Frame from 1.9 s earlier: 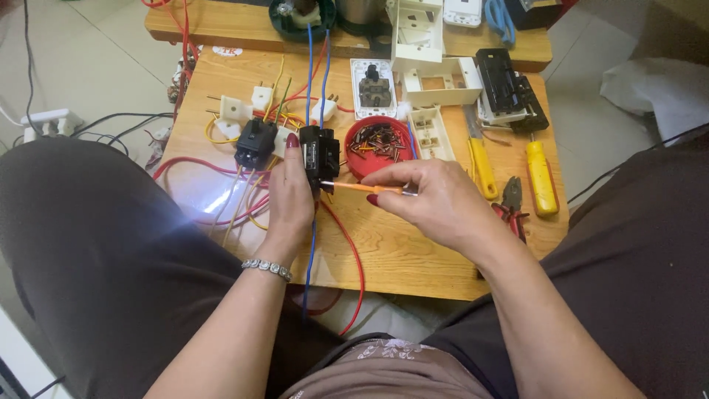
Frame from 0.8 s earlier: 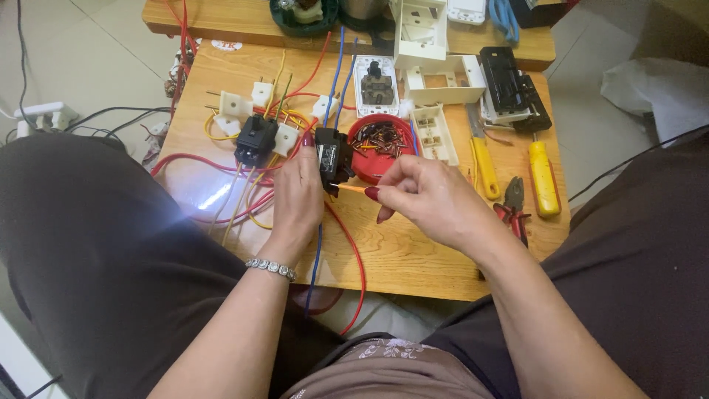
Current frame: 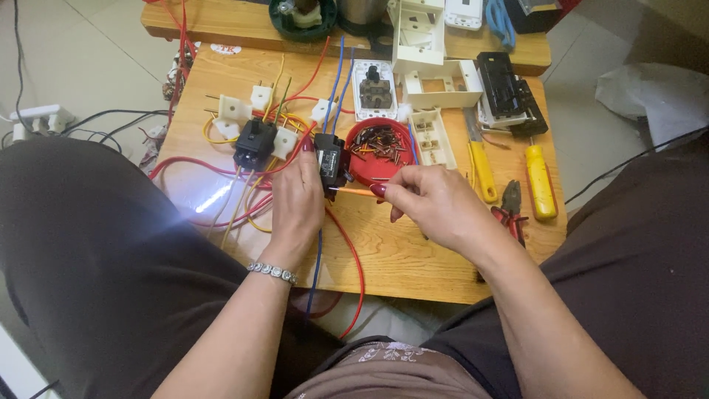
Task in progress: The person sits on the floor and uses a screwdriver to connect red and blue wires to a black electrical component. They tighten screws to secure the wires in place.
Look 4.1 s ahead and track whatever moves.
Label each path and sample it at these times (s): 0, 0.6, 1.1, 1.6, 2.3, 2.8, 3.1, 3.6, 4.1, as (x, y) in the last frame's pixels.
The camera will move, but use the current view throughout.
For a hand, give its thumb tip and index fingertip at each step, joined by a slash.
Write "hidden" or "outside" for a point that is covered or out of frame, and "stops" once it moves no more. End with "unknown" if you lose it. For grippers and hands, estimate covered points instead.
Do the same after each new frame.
right hand: (390, 196)/(388, 205) (374, 203)/(373, 197) (390, 198)/(383, 209) (381, 192)/(381, 195) (382, 197)/(382, 205) (380, 206)/(376, 208) (387, 200)/(384, 210) (383, 206)/(378, 215) (383, 201)/(372, 203)

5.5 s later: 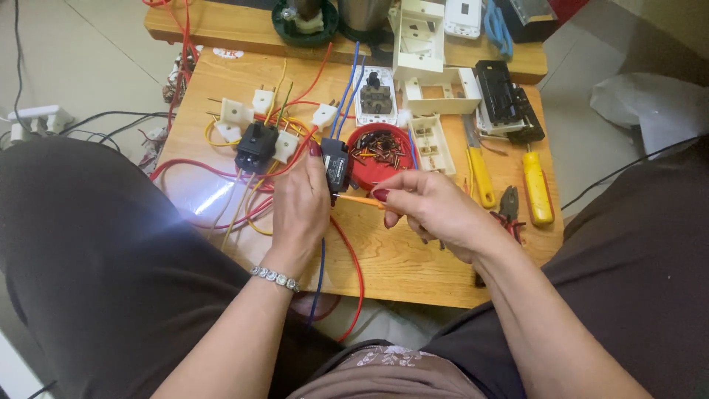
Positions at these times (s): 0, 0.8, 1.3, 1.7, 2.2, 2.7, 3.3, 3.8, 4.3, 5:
black electrical component with blue wires: (335, 167) (334, 167) (348, 175) (342, 176) (339, 178) (340, 174) (338, 175) (330, 164) (332, 171) (334, 163)
orange tester screwdriver: (378, 204) (376, 204) (385, 215) (385, 209) (381, 214) (381, 212) (381, 210) (376, 196) (377, 205) (383, 188)
left hand: (311, 143)/(327, 176) (316, 149)/(324, 183) (328, 153)/(338, 192) (322, 155)/(331, 188) (321, 155)/(328, 192) (318, 153)/(330, 192) (316, 156)/(329, 192) (305, 154)/(326, 181) (307, 159)/(327, 188) (305, 137)/(334, 170)
right hand: (388, 198)/(375, 194) (375, 204)/(369, 201) (392, 213)/(381, 221) (391, 217)/(376, 209) (383, 232)/(378, 215) (378, 205)/(374, 218) (373, 207)/(368, 214) (389, 206)/(371, 193) (381, 207)/(366, 200) (395, 199)/(380, 183)

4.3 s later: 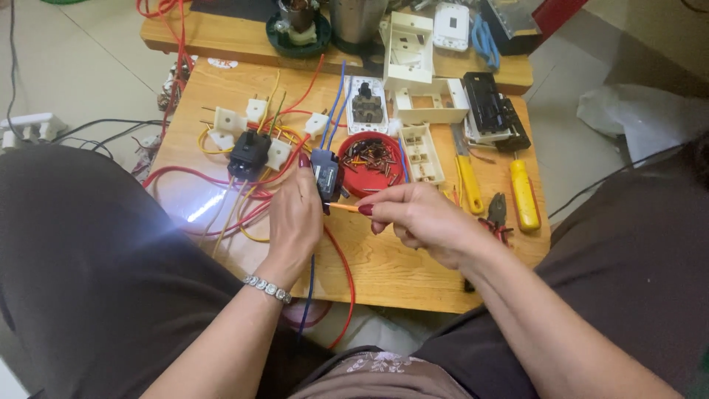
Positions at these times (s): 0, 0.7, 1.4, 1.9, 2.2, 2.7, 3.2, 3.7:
black electrical component with blue wires: (325, 177) (327, 170) (330, 178) (334, 182) (335, 181) (327, 174) (335, 177) (292, 164)
orange tester screwdriver: (369, 211) (375, 193) (374, 208) (375, 213) (376, 214) (369, 212) (374, 213) (382, 178)
left hand: (300, 166)/(320, 194) (298, 144)/(327, 177) (312, 138)/(331, 175) (316, 158)/(333, 169) (318, 155)/(342, 177) (308, 147)/(331, 168) (318, 150)/(335, 177) (262, 147)/(313, 153)
right hand: (373, 213)/(359, 206) (386, 204)/(371, 189) (384, 220)/(371, 203) (375, 220)/(362, 210) (374, 215)/(362, 215) (371, 221)/(353, 208) (370, 217)/(355, 213) (399, 184)/(383, 178)

